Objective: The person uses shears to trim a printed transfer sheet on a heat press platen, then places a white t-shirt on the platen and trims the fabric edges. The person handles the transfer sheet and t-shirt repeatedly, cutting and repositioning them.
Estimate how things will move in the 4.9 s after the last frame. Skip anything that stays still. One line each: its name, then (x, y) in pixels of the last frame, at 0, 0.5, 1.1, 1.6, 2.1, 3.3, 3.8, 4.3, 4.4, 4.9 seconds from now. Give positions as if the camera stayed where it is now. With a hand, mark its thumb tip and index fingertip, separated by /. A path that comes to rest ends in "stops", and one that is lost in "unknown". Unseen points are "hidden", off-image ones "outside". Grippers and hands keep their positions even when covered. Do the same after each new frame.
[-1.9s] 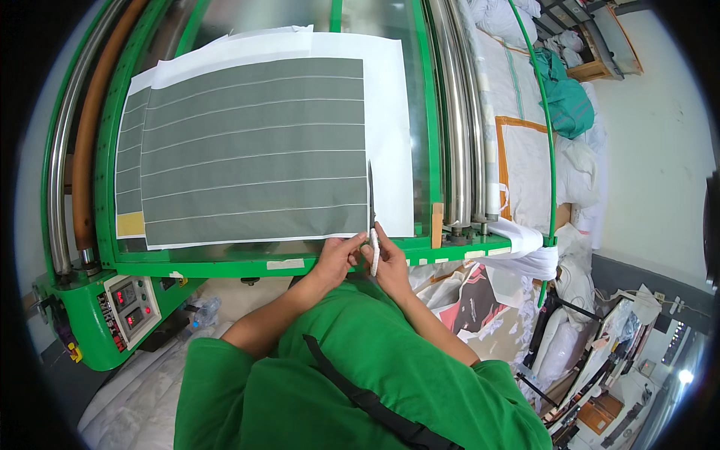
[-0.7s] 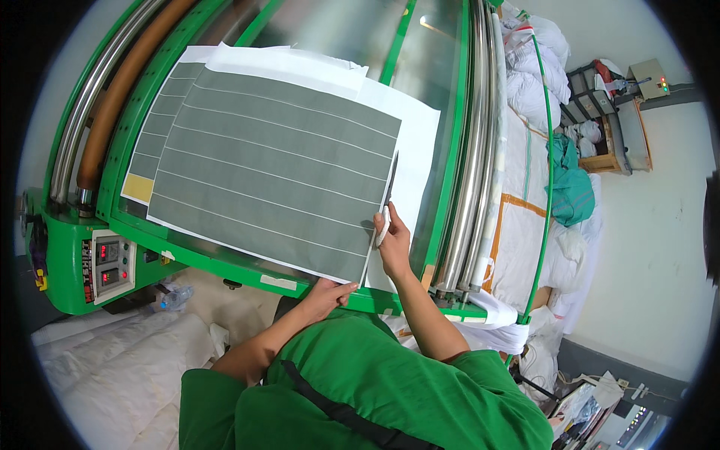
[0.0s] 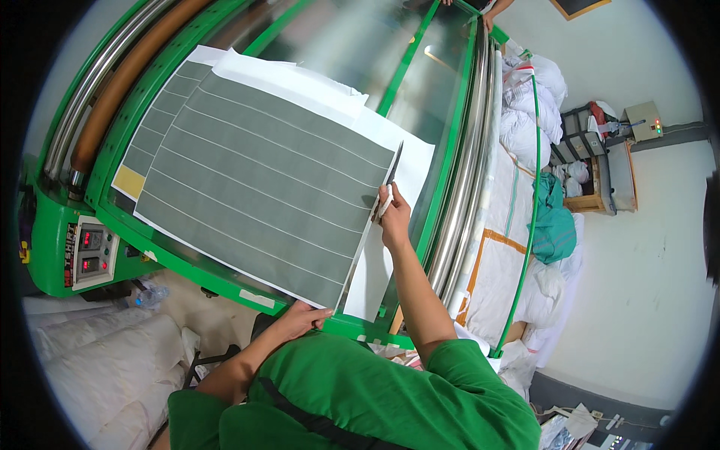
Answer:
white-handled shears: (389, 184) (400, 173) (380, 272) (408, 336) (366, 301) (360, 209) (325, 202) (303, 239) (299, 243) (362, 252)
gray striped transfer sheet: (273, 183) (268, 178) (268, 178) (271, 172) (236, 164) (335, 130) (353, 136) (327, 154) (322, 158) (358, 200)
gray striped sheet with yellow band: (158, 124) (158, 124) (158, 124) (160, 119) hidden (289, 149) (284, 143) (275, 160) (268, 159) (276, 187)
sheet printed with jersey pictures: hidden hidden hidden hidden hidden hidden (256, 214) (206, 209) (187, 203) (183, 188)
white paper offcut strip: (380, 250) (383, 220) (394, 210) (340, 356) hidden hidden hidden hidden hidden hidden
left hand: (330, 312)/(329, 310) (325, 320)/(328, 326) (167, 162)/(152, 150) (175, 159)/(171, 157) (148, 151)/(141, 149) (270, 92)/(288, 94) (263, 227)/(275, 195) (176, 241)/(180, 188) (150, 227)/(159, 179) (154, 221)/(167, 158)
right hand: (380, 187)/(391, 184) (382, 190)/(401, 176) (369, 270)/(400, 256) (374, 345)/(412, 342) (343, 303)/(374, 300) (316, 221)/(375, 196) (295, 211)/(349, 187) (284, 235)/(333, 211) (278, 238)/(322, 208) (337, 270)/(382, 259)

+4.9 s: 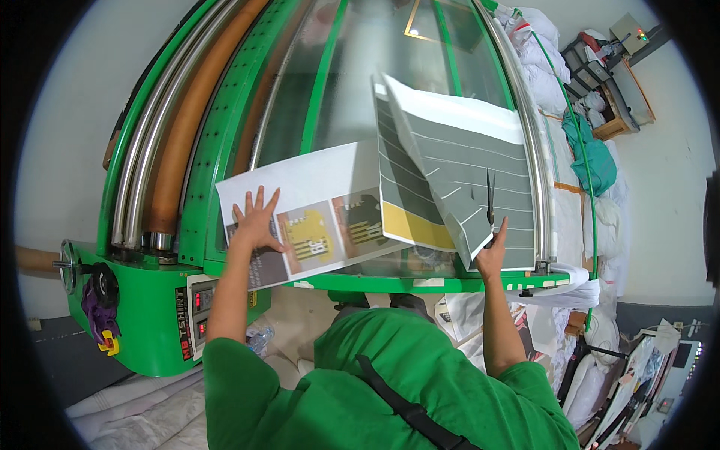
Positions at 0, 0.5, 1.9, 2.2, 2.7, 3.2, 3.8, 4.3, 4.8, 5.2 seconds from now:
white-handled shears: (491, 216) (478, 216) (388, 347) (380, 333) (379, 330) (380, 331) (380, 326) (383, 312) (385, 299) (395, 326)
gray striped sheet with yellow band: (403, 186) (387, 185) stops
sheet printed with jersey pictures: (306, 214) (304, 214) (314, 240) (315, 245) (314, 244) (314, 247) (313, 252) (309, 257) (309, 261) (324, 252)
left hand: (282, 255)/(276, 190) (285, 244)/(284, 180) (367, 294)/(368, 294) (371, 298)/(372, 293) (374, 300)/(373, 293) (376, 301)/(376, 294) (374, 312)/(374, 308) (373, 319)/(375, 315) (370, 329)/(372, 319) (351, 337)/(354, 322)
right hand: (476, 238)/(506, 217) (465, 245)/(503, 210) (384, 371)/(390, 344) (368, 361)/(382, 335) (366, 355)/(381, 332) (366, 356)/(383, 332) (365, 349)/(381, 328) (367, 331)/(383, 312) (368, 320)/(386, 300) (381, 345)/(396, 324)

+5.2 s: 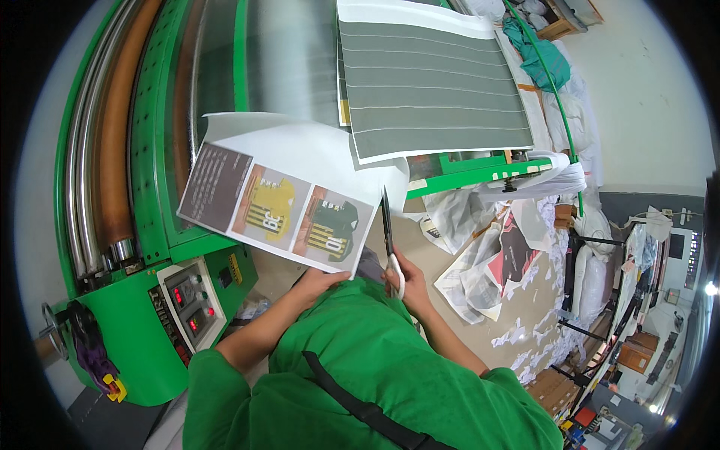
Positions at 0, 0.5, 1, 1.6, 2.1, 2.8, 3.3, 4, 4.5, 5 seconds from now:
white-handled shears: (390, 247) (365, 256) (358, 254) (357, 265) (344, 259) (343, 257) (343, 255) (332, 235) (325, 220) (323, 212)
sheet printed with jersey pictures: (290, 193) (265, 158) (260, 155) (260, 165) (266, 166) (270, 168) (272, 167) (276, 176) (281, 174) (281, 173)
left hand: (348, 275)/(346, 259) (294, 249)/(305, 242) (288, 216)/(296, 237) (301, 230)/(298, 234) (315, 229)/(311, 231) (317, 233)/(316, 236) (320, 236)/(318, 239) (327, 248)/(327, 248) (332, 259)/(332, 259) (331, 258)/(330, 256)
right hand: (383, 272)/(391, 246) (369, 286)/(367, 254) (365, 283)/(360, 252) (365, 296)/(360, 260) (348, 289)/(345, 256) (346, 289)/(346, 257) (346, 288)/(347, 255) (330, 264)/(335, 236) (324, 250)/(332, 222) (319, 238)/(328, 212)

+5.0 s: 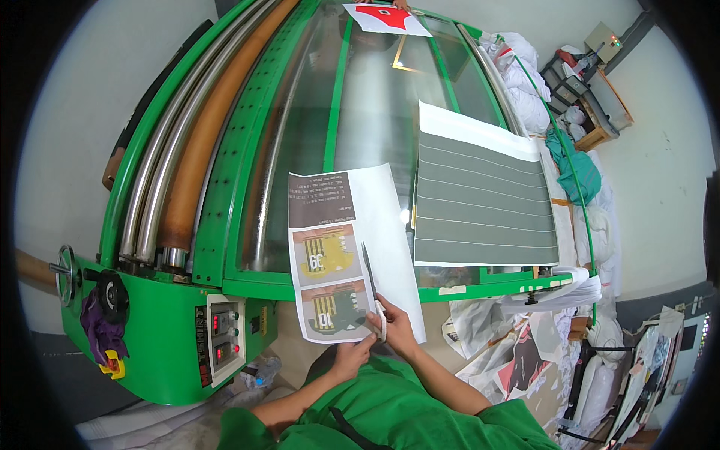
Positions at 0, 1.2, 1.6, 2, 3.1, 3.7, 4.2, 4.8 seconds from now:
white-handled shears: (375, 295) (372, 271) (368, 244) (363, 217) (424, 307) (367, 265) (394, 260) (414, 269)
sheet printed with jersey pictures: (349, 252) (340, 258) (334, 254) (332, 253) (325, 254) (331, 242) stops
left hand: (374, 335)/(372, 333) (375, 339)/(374, 338) (374, 339)/(374, 334) (374, 340)/(371, 331) (302, 317)/(294, 305) (279, 272)/(254, 277) (328, 250)/(321, 240) (360, 260)/(341, 231)
right hand: (367, 316)/(377, 296) (362, 286)/(371, 270) (358, 257)/(370, 247) (354, 228)/(367, 219) (411, 340)/(428, 311) (371, 302)/(378, 265) (393, 299)/(403, 265) (414, 306)/(419, 275)

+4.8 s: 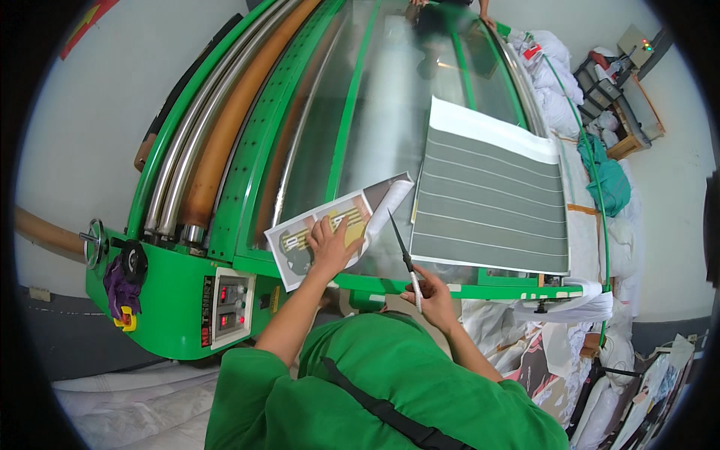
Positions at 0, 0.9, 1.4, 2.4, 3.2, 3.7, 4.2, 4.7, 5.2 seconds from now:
white-handled shears: (407, 261) (425, 292) (406, 278) (408, 299) (399, 288) (398, 287) (398, 286) (396, 279) (393, 271)
sheet printed with jersey pictures: (335, 228) (343, 231) (340, 228) (344, 233) (348, 240) (349, 239) (349, 239) (349, 242) (351, 250)
left hand: (360, 249)/(345, 220) (380, 255)/(369, 224) (377, 253)/(377, 227) (366, 259)/(370, 255) (374, 264)/(377, 259) (376, 265)/(379, 259) (376, 266)/(379, 260) (378, 269)/(381, 265) (378, 274)/(380, 271)
right hand: (402, 297)/(413, 267) (421, 315)/(426, 291) (411, 303)/(412, 283) (411, 320)/(411, 298) (397, 308)/(401, 286) (396, 307)/(400, 285) (396, 309)/(402, 286) (394, 302)/(400, 280) (391, 294)/(396, 272)

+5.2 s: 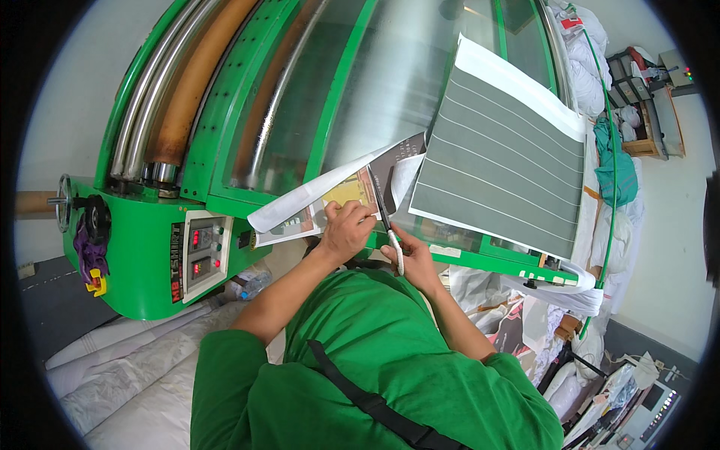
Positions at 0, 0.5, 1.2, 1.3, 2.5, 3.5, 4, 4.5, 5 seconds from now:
white-handled shears: (387, 224) (385, 217) (384, 205) (383, 204) (385, 248) (387, 244) (384, 239) (383, 235) (379, 231)
sheet printed with jersey pictures: (342, 195) (341, 191) (340, 191) (340, 189) (347, 179) (344, 179) (341, 184) stops
left hand: (369, 225)/(373, 222) (369, 231)/(373, 227) (367, 234)/(372, 227) (353, 235)/(358, 220) (342, 223)/(351, 208) (344, 222)/(350, 212) (344, 226)/(353, 217) (345, 230)/(353, 221) (346, 232)/(352, 223)
right hand: (382, 251)/(391, 225) (378, 238)/(387, 214) (376, 225)/(386, 203) (376, 225)/(386, 202) (386, 273)/(387, 247) (389, 272)/(392, 246) (385, 267)/(388, 238) (384, 264)/(388, 234) (380, 259)/(385, 229)

